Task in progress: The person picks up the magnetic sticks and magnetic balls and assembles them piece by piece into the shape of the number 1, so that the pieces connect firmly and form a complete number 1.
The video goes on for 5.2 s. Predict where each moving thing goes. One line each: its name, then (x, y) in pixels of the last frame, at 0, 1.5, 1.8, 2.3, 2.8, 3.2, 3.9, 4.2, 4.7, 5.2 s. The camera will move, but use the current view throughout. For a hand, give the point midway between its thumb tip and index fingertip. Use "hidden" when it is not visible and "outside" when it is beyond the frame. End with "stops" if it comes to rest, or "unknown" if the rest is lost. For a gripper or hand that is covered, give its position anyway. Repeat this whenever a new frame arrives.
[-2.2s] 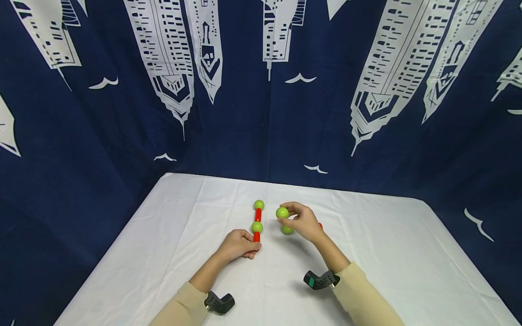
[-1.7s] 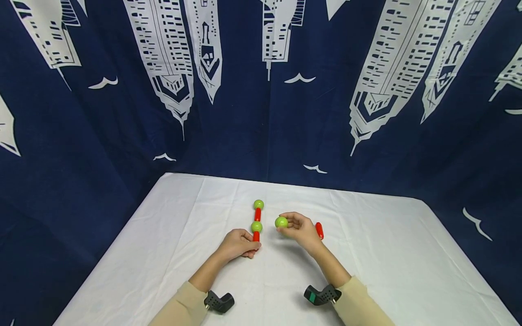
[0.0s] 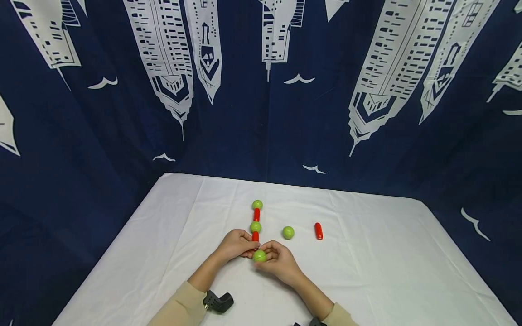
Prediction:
green magnetic ball: (259, 257) (258, 253) (260, 251) stops
right hand: (263, 258) (261, 254) (263, 251) (263, 250) (265, 250) (270, 247) (290, 241) (298, 235) (312, 226) (326, 220)

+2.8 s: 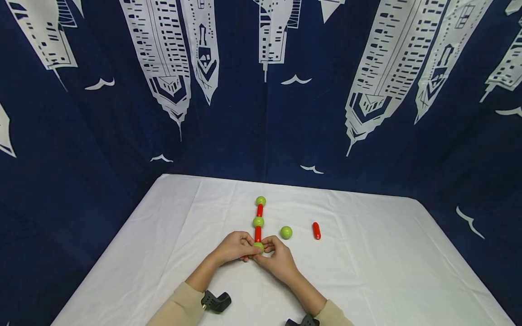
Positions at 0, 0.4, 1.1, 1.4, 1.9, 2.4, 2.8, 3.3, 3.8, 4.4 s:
red magnetic stick: (316, 231) (316, 231) (316, 231) (316, 231) (316, 231) (316, 231) (314, 233) (317, 227) (313, 234) (290, 244)
right hand: (264, 250) (268, 247) (288, 240) (296, 235) (309, 225) (324, 219) (322, 221) (321, 227) (319, 228) (296, 239)

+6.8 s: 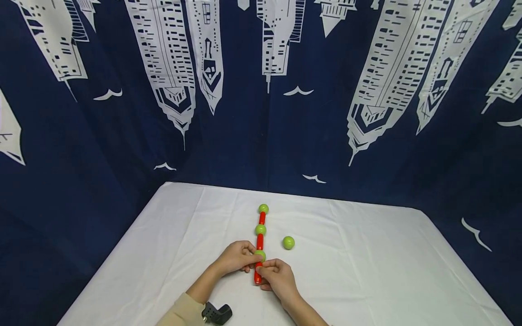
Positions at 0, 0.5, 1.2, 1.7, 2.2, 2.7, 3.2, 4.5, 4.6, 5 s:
left hand: (266, 257) (265, 258) (265, 258) (264, 259) (265, 273) stops
right hand: (265, 267) (263, 269) (261, 274) (261, 275) (261, 274) (262, 274) (262, 274) (293, 231) (293, 232) (292, 236)

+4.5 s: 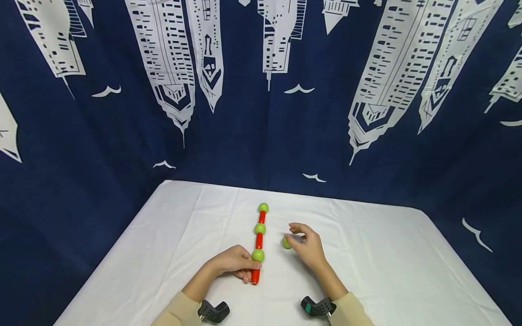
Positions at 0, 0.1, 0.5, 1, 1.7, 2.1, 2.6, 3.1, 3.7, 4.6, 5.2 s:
green magnetic ball: (287, 242) (287, 242) (289, 241) (289, 241) (289, 241) (287, 242) (284, 247) (280, 253) (273, 263) (260, 278) (255, 288)
right hand: (293, 230) (293, 232) (292, 235) (291, 239) (292, 237) (290, 239) (287, 243) (283, 249) (276, 259) (264, 276) (259, 287)

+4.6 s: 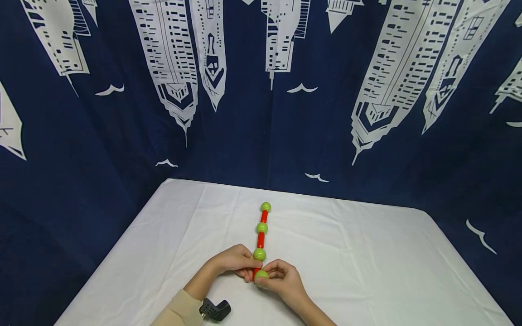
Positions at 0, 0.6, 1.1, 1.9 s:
green magnetic ball: (262, 277) (257, 287) (255, 294) (255, 288)
right hand: (265, 275) (260, 286) (256, 296) (256, 290)

